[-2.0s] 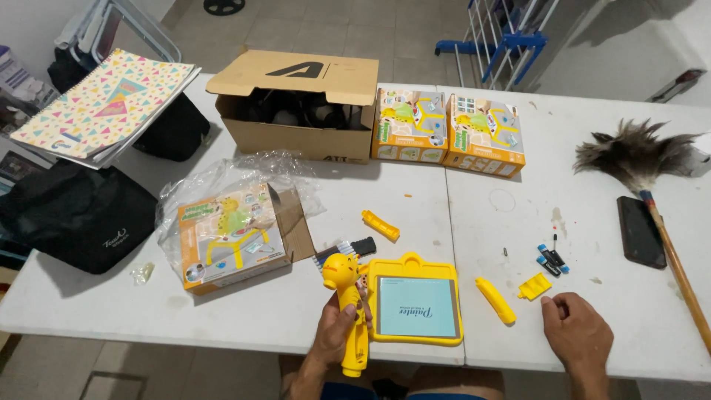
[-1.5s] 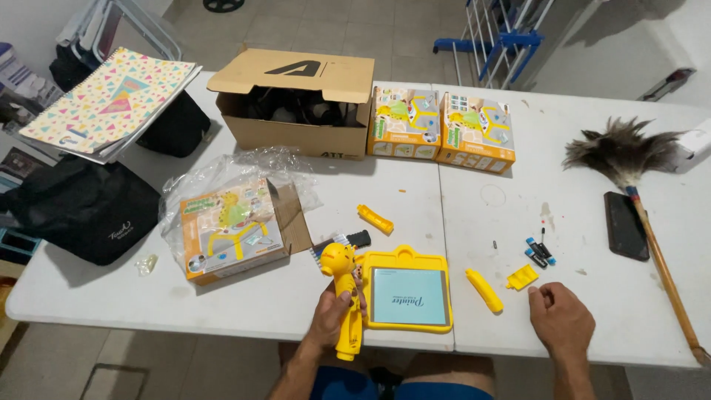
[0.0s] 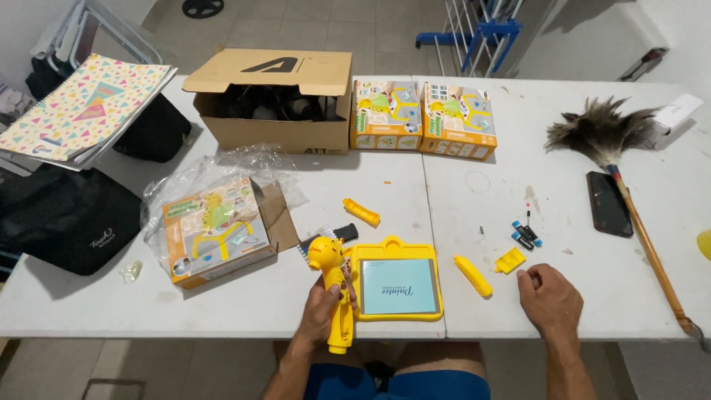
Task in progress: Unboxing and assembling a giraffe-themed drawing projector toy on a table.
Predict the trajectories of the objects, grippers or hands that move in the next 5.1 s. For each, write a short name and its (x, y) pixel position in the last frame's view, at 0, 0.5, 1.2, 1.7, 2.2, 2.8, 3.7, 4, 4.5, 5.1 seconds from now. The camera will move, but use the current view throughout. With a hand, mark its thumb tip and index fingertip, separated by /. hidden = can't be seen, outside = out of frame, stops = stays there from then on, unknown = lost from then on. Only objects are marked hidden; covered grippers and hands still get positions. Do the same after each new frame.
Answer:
black and blue battery: (521, 229) (521, 229) (521, 229) (521, 229) (521, 229) (521, 229) (521, 229) (521, 229) (491, 248) (437, 282)
left hand: (338, 286)/(350, 275) (338, 286)/(351, 276) (338, 287)/(349, 276) (341, 286)/(356, 282) (340, 285)/(352, 271) (341, 283)/(353, 275) (342, 287)/(351, 270) (341, 287)/(353, 275) (341, 284)/(349, 271) (326, 276)/(357, 271)
right hand: (522, 273)/(528, 283) (524, 273)/(530, 281) (523, 273)/(529, 283) (527, 272)/(532, 282) (527, 271)/(533, 281) (527, 276)/(533, 283) (539, 264)/(538, 266) (544, 240)/(543, 240) (518, 219)/(520, 219) (437, 273)/(448, 266)

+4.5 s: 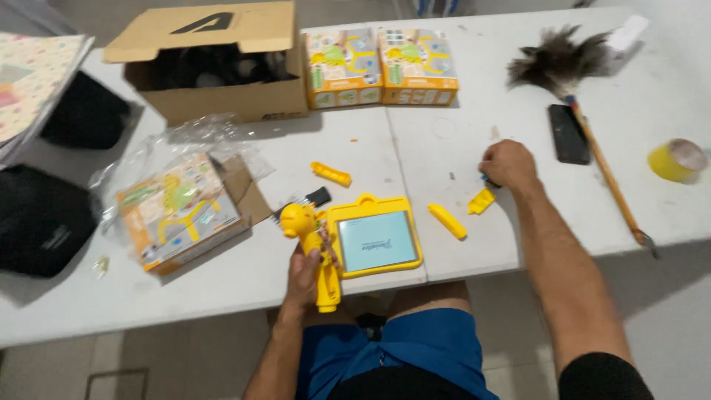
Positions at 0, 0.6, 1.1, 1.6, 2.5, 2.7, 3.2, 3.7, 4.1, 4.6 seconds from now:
yellow giraffe projector: (319, 253) (314, 248) (343, 261) (350, 256) (345, 238) (348, 235) (336, 240) (313, 268) (311, 247) (329, 244)
black and blue battery: (459, 193) (408, 231) (369, 295) (363, 284) (356, 268) (353, 269) (345, 270) (324, 298) (324, 277) hidden
black and blue battery: (482, 177) (482, 177) (482, 177) (482, 177) (482, 177) (482, 177) (482, 177) (499, 160) (440, 193) (326, 277)
left hand: (315, 249)/(322, 235) (297, 243)/(328, 234) (327, 268)/(362, 245) (338, 262)/(372, 237) (329, 239)/(359, 222) (330, 234)/(360, 217) (318, 234)/(347, 224) (296, 263)/(324, 254) (290, 238)/(321, 228) (310, 238)/(340, 228)
right hand: (483, 161)/(485, 161) (407, 223)/(417, 215) (372, 305)/(379, 300) (360, 288)/(368, 281) (357, 274)/(358, 265) (359, 277)/(360, 276) (382, 265)/(386, 229) (500, 164)/(502, 155) (448, 187)/(452, 159) (348, 297)/(346, 294)

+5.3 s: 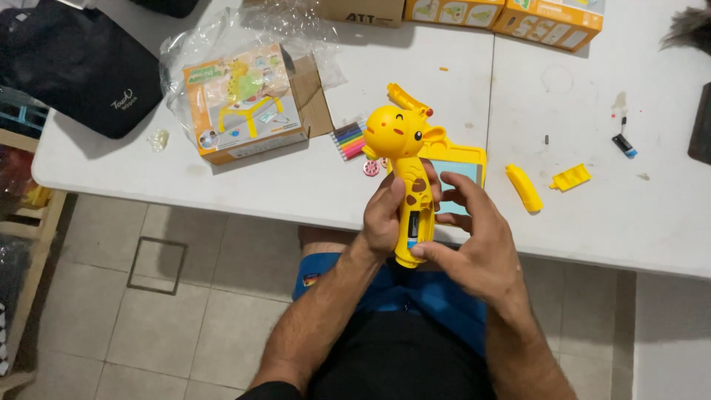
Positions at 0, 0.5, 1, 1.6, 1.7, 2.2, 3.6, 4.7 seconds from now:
yellow giraffe projector: (412, 187) (416, 188) (405, 194) (408, 185) (404, 184) (399, 183) (414, 180) (410, 172)
black and blue battery: (413, 229) (418, 229) (411, 229) (412, 218) (409, 217) (406, 222) hidden (419, 208)
black and blue battery: (624, 146) (624, 146) (625, 147) (588, 171) (546, 186) (469, 202) (431, 215) (430, 204)
left hand: (395, 178)/(433, 173) (400, 177)/(439, 173) (407, 197)/(416, 165) (424, 222)/(422, 174) (420, 218)/(418, 166) (416, 217)/(407, 158) (427, 190)/(428, 169) (418, 176)/(417, 145)
right hand: (408, 248)/(446, 175) (405, 244)/(431, 167) (633, 162)/(643, 140) (589, 184)/(599, 145) (549, 198)/(550, 160) (460, 233)/(475, 179) (424, 214)/(432, 198) (399, 248)/(422, 198)

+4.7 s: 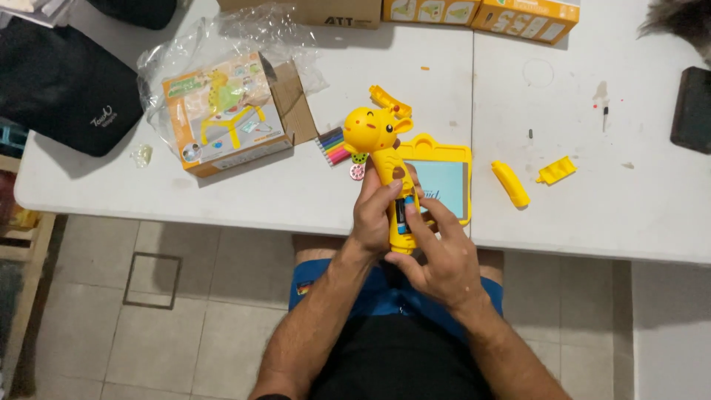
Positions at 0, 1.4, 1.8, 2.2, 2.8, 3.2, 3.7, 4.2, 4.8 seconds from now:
yellow giraffe projector: (393, 178) (387, 179) (397, 178) (403, 179) (404, 178) (405, 178) (404, 176) (410, 180) (415, 184)
yellow battery cover: (557, 170) (527, 168) (418, 215) (418, 210) (418, 217) (414, 210) (415, 207) (414, 216) (417, 217)
left hand: (401, 182)/(399, 151) (386, 179)/(393, 159) (393, 180)/(400, 152) (393, 181)/(404, 156) (398, 180)/(409, 155) (399, 180)/(409, 153) (403, 185)/(409, 148) (402, 185)/(421, 153) (405, 187)/(426, 169)
right hand: (386, 254)/(406, 203) (524, 181)/(538, 154) (414, 222)/(424, 188) (416, 221)/(424, 181) (420, 225)/(425, 188) (412, 224)/(423, 184) (410, 224)/(420, 193) (405, 233)/(427, 199) (414, 237)/(427, 209)

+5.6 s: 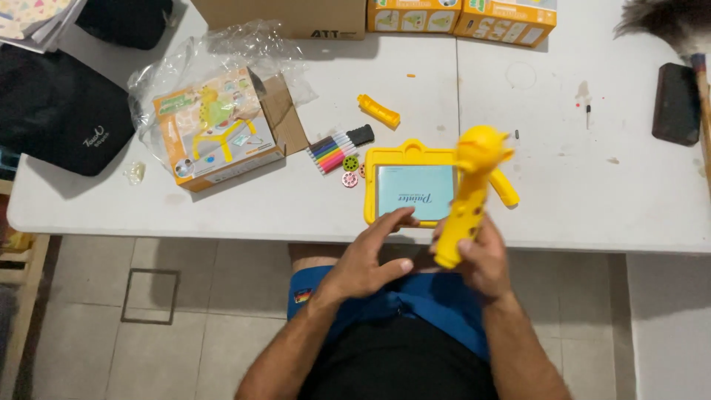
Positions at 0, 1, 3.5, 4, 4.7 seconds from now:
yellow giraffe projector: (470, 197) (556, 145) stops
yellow battery cover: (467, 224) (565, 167) stops
left hand: (411, 270)/(411, 209) (338, 262)/(347, 259) (337, 290)/(344, 272) stops
right hand: (462, 242)/(452, 206) (573, 216)/(579, 215) unknown

